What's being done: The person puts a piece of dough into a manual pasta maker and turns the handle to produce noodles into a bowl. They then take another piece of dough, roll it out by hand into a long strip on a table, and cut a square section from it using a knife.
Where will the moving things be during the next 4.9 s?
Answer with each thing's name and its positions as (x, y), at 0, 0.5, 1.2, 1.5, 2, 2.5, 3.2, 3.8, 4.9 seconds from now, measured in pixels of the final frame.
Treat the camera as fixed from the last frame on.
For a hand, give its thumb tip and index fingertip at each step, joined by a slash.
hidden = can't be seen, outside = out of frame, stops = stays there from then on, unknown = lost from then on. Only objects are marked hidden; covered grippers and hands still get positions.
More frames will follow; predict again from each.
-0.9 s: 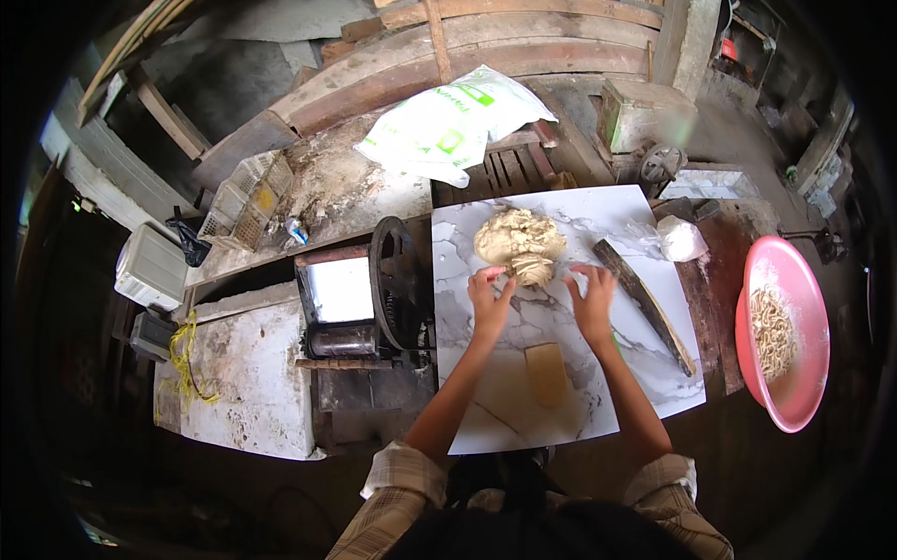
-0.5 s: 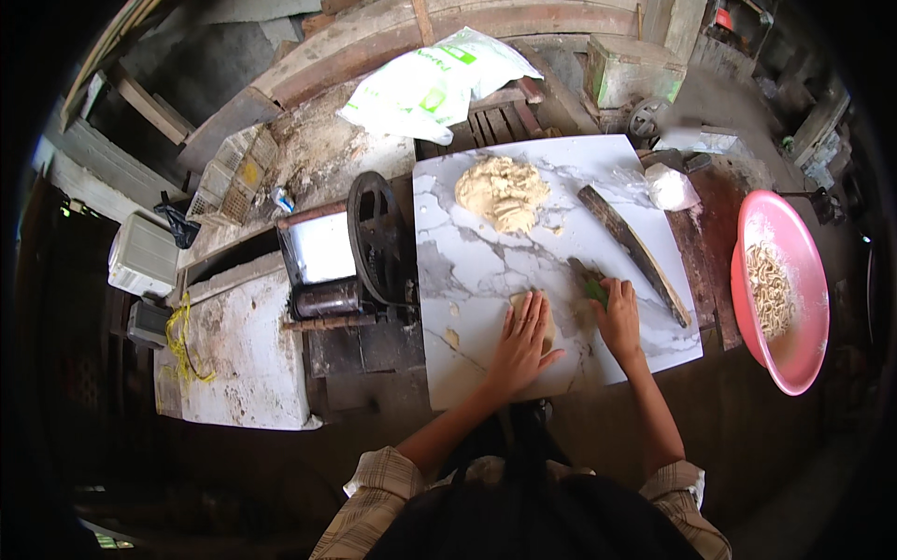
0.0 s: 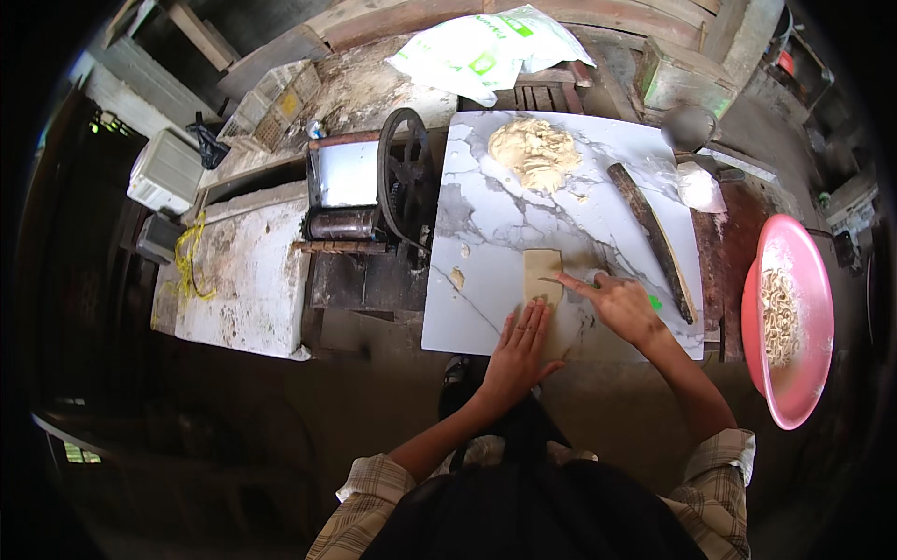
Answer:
green-handled knife: (603, 283) (581, 297) (599, 295) (628, 298) (595, 256) stops
small dough scrap: hidden hidden hidden hidden hidden (554, 214) (540, 176) stops
left hand: (561, 365)/(545, 308) (564, 367)/(542, 315) (560, 369)/(539, 316) (553, 361)/(543, 314) (535, 301)/(532, 296) (545, 214)/(538, 209) (538, 235)/(537, 205) (525, 271)/(537, 231) (532, 266)/(541, 231)
right hand: (600, 296)/(560, 272) (584, 297)/(543, 286) (601, 296)/(563, 287) (629, 298)/(594, 285) (588, 262)/(584, 235) (551, 226)/(561, 218) (547, 235)/(556, 210) (544, 269)/(546, 249) (550, 271)/(548, 254)

